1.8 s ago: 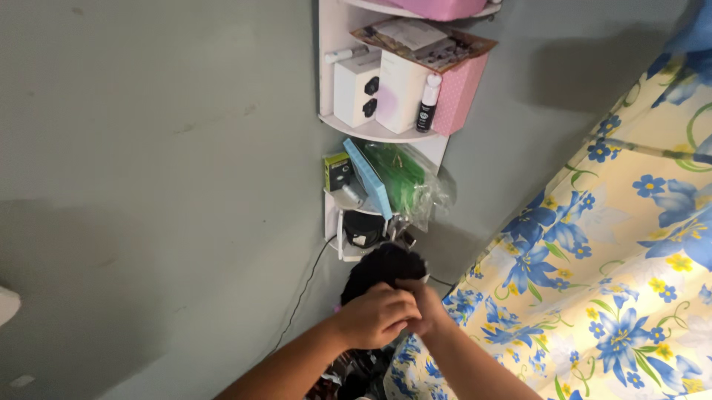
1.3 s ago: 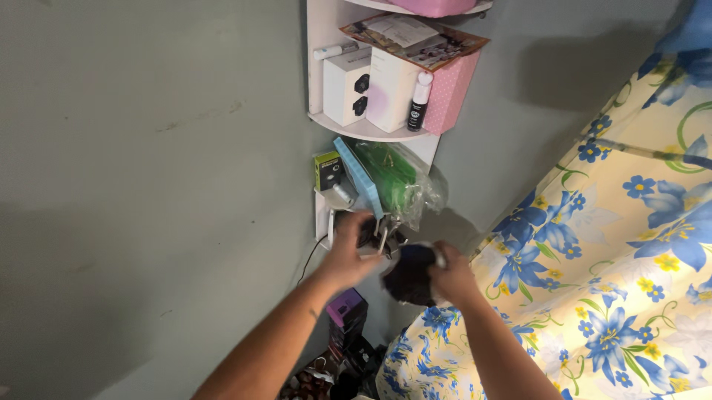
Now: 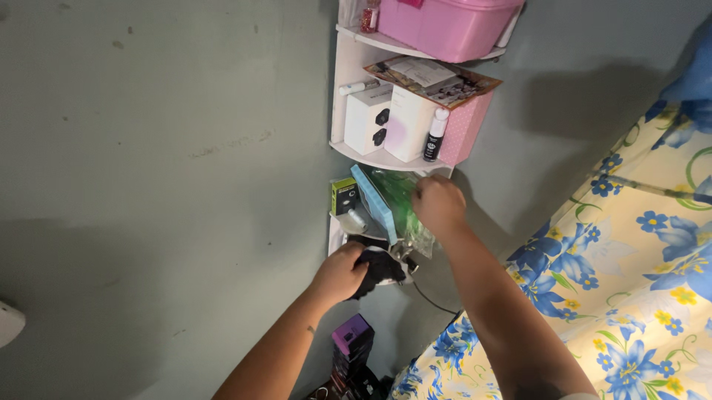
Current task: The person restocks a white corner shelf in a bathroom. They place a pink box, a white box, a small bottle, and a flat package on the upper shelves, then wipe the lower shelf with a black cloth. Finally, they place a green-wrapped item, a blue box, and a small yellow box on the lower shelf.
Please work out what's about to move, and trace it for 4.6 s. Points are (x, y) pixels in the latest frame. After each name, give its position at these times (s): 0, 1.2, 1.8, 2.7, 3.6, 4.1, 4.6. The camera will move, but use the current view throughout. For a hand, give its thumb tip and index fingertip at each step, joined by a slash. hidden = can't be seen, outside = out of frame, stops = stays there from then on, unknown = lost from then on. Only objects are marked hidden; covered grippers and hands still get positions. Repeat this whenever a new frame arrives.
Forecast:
black and grey cloth: (376, 270) (337, 226) (340, 221) (353, 274) (386, 281) (388, 285) (373, 288)
green item in clear plastic wrap: (402, 208) (402, 208) (402, 208) (402, 208) (402, 197) (416, 200) (458, 257)
left hand: (366, 264)/(364, 252) (322, 214)/(324, 203) (322, 211)/(323, 202) (343, 256)/(344, 253) (389, 254)/(368, 215) (391, 256)/(372, 218) (384, 277)/(379, 252)
right hand: (416, 192)/(421, 192) (344, 116)/(350, 105) (346, 100)/(356, 83) (431, 215)/(454, 192) (403, 213)/(426, 196) (439, 219)/(442, 216) (487, 280)/(498, 282)

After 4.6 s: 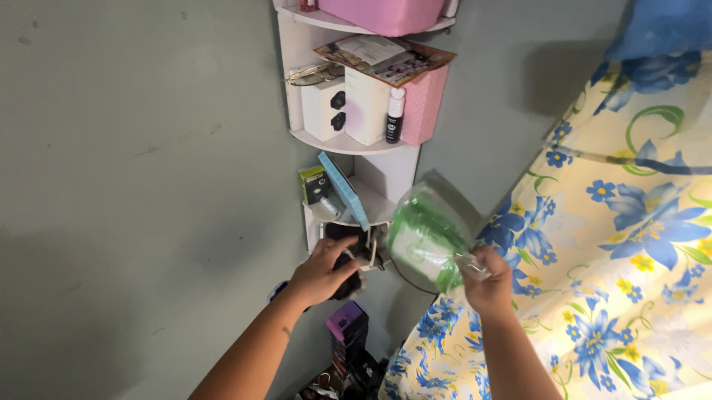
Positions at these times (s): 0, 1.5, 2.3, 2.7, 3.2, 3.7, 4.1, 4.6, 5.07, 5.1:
black and grey cloth: (345, 278) (352, 306) (267, 253) (257, 252) (287, 277) (304, 323) (317, 321) (304, 277) (315, 271) (315, 258)
green item in clear plastic wrap: (428, 241) (253, 295) (263, 300) (259, 307) (302, 326) (271, 270) (290, 272) (268, 304) (253, 310) (256, 310)
left hand: (354, 265)/(350, 241) (217, 305)/(238, 287) (261, 303)/(264, 289) (256, 313)/(257, 301) (263, 330)/(266, 315) (236, 294)/(249, 284) (281, 329)/(282, 329) (258, 297)/(256, 283) (229, 311)/(251, 295) (234, 311)/(255, 295)
right hand: (458, 262)/(468, 263) (339, 305)/(340, 288) (263, 292)/(264, 261) (249, 289)/(249, 268) (277, 270)/(276, 275) (340, 268)/(288, 274) (313, 268)/(294, 269) (278, 284)/(284, 261) (314, 284)/(316, 263) (308, 282)/(309, 259)

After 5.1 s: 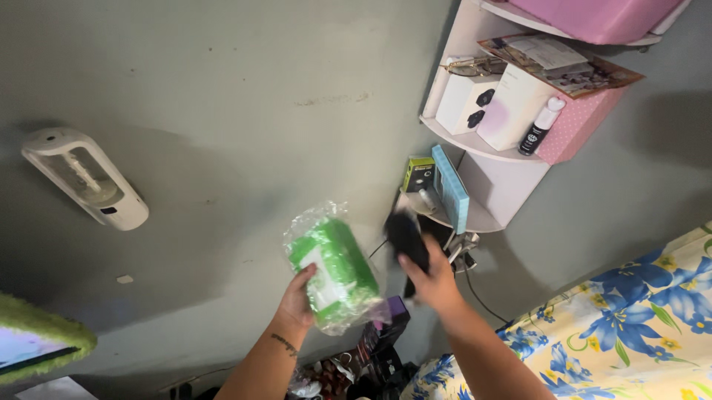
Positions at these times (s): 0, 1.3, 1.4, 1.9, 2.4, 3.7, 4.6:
black and grey cloth: (407, 244) (455, 262) (459, 264) (493, 317) (405, 345) (518, 243) (473, 260)
green item in clear plastic wrap: (333, 272) (355, 269) (358, 270) (383, 265) (377, 299) (372, 297) (378, 300)
flat light blue box: (452, 189) (466, 191) (471, 194) (487, 227) (381, 247) (369, 250) (376, 253)
round disc with small white tube: (426, 200) (426, 200) (426, 200) (426, 200) (426, 200) (426, 200) (384, 236)
left hand: (319, 266)/(336, 259) (335, 263)/(352, 255) (341, 262)/(357, 257) (370, 255)/(382, 255) (354, 253)/(374, 245) (354, 258)/(364, 252) (367, 256)/(370, 251)
right hand: (395, 264)/(400, 243) (458, 253)/(469, 209) (465, 259)/(477, 215) (514, 313)/(515, 256) (410, 330)/(404, 266) (452, 212)/(469, 181) (407, 253)/(396, 226)

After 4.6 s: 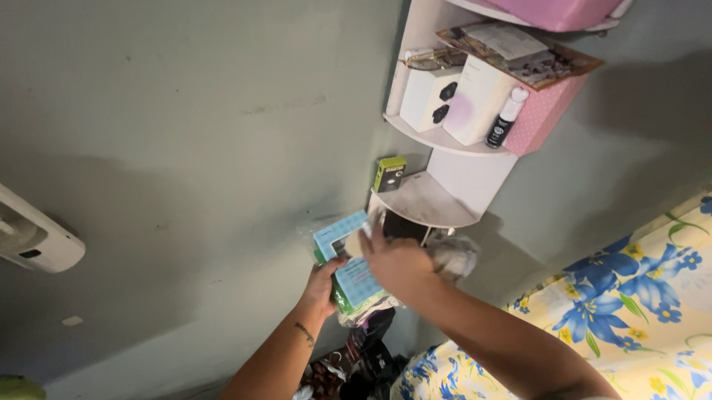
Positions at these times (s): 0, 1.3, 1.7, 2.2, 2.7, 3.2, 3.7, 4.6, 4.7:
black and grey cloth: (451, 258) (480, 216) (463, 207) (476, 219) (473, 264) (462, 282) (425, 292) (436, 337) (436, 337)
green item in clear plastic wrap: (358, 304) (350, 311) (351, 308) (357, 303) (363, 306) (361, 310) (360, 308) (371, 327) (372, 327)
flat light blue box: (352, 259) (339, 267) (344, 263) (349, 258) (354, 259) (352, 262) (347, 260) (376, 277) (375, 276)
round disc with small white tube: (358, 241) (334, 259) (339, 256) (344, 251) (350, 250) (344, 251) (335, 251) (361, 265) (362, 264)
small black and yellow box: (389, 174) (389, 174) (388, 177) (399, 188) (382, 228) (364, 242) (358, 243) (386, 266) (386, 266)
left hand: (343, 261)/(346, 254) (323, 266)/(338, 261) (327, 263)/(341, 258) (333, 258)/(347, 254) (336, 257)/(351, 255) (333, 258)/(348, 253) (328, 258)/(346, 251) (344, 258)/(364, 265) (346, 259)/(363, 265)
right hand: (383, 255)/(371, 229) (431, 186)/(428, 165) (408, 177)/(395, 157) (420, 189)/(411, 175) (410, 247)/(406, 232) (389, 268)/(382, 253) (418, 270)/(389, 244) (395, 267)/(384, 266) (395, 266)/(384, 265)

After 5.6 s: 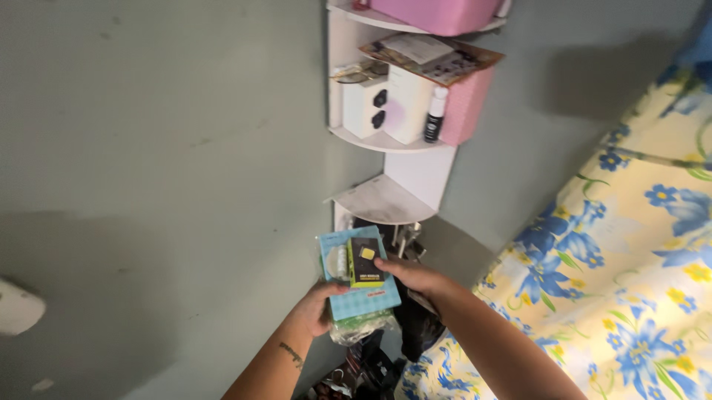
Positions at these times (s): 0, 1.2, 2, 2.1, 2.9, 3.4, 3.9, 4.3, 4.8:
black and grey cloth: (419, 324) (382, 187) (372, 185) (372, 185) (372, 185) (372, 185) (372, 185) (372, 185) (386, 189)
green item in clear plastic wrap: (360, 322) (332, 307) (331, 314) (329, 313) (333, 311) (348, 293) (347, 291) (347, 291) (335, 318)
flat light blue box: (358, 272) (324, 258) (319, 266) (316, 267) (322, 262) (335, 246) (331, 244) (332, 244) (317, 272)
round disc with small white tube: (339, 261) (305, 248) (297, 258) (294, 258) (298, 254) (310, 237) (307, 237) (308, 236) (295, 265)
small black and yellow box: (365, 262) (329, 250) (320, 257) (317, 257) (322, 253) (336, 234) (333, 233) (334, 233) (320, 260)
thin white stick: (329, 199) (329, 199) (325, 202) (324, 201) (363, 170) (400, 142) (400, 146) (396, 143) hidden
left hand: (346, 289)/(357, 276) (308, 274)/(321, 261) (300, 282)/(319, 269) (297, 283)/(317, 269) (302, 279)/(322, 270) (315, 262)/(335, 247) (313, 260)/(330, 248) (313, 260)/(332, 249) (301, 290)/(317, 274)
right hand: (375, 260)/(367, 258) (375, 205)/(370, 184) (334, 208)/(334, 201) (333, 208)/(334, 202) (393, 177)/(394, 170) (407, 153)/(402, 147) (405, 161)/(392, 141) (404, 170)/(393, 150) (369, 213)/(381, 184)

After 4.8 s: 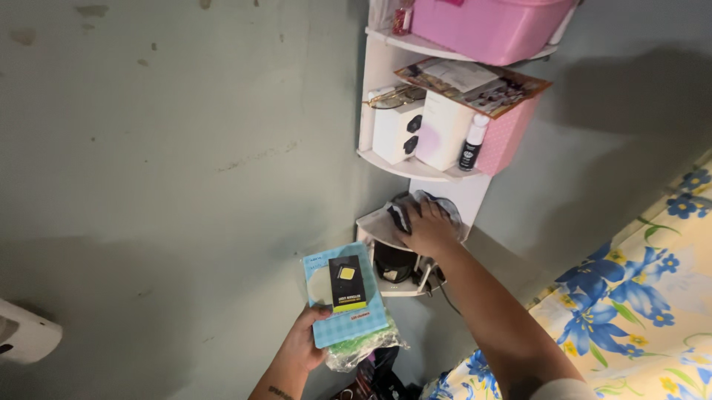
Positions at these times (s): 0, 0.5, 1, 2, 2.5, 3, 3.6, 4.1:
black and grey cloth: (423, 213) (402, 210) (370, 235) (402, 214) (431, 231) (411, 212) (420, 209) (388, 234)
round disc with small white tube: (320, 286) (306, 288) (306, 289) (316, 289) (319, 285) (320, 285) (319, 288) (321, 282)
small black and yellow box: (347, 282) (333, 285) (331, 287) (342, 287) (346, 283) stops
left hand: (326, 314)/(343, 296) (315, 317)/(330, 299) (312, 318)/(330, 300) (322, 318)/(337, 299) (327, 314)/(343, 293) stops
right hand: (398, 233)/(411, 202) (379, 223)/(388, 205) (372, 224)/(370, 219) (383, 233)/(380, 212) (438, 229)/(422, 228) (392, 225)/(394, 207) (405, 208)/(405, 200) (390, 246)/(371, 228)

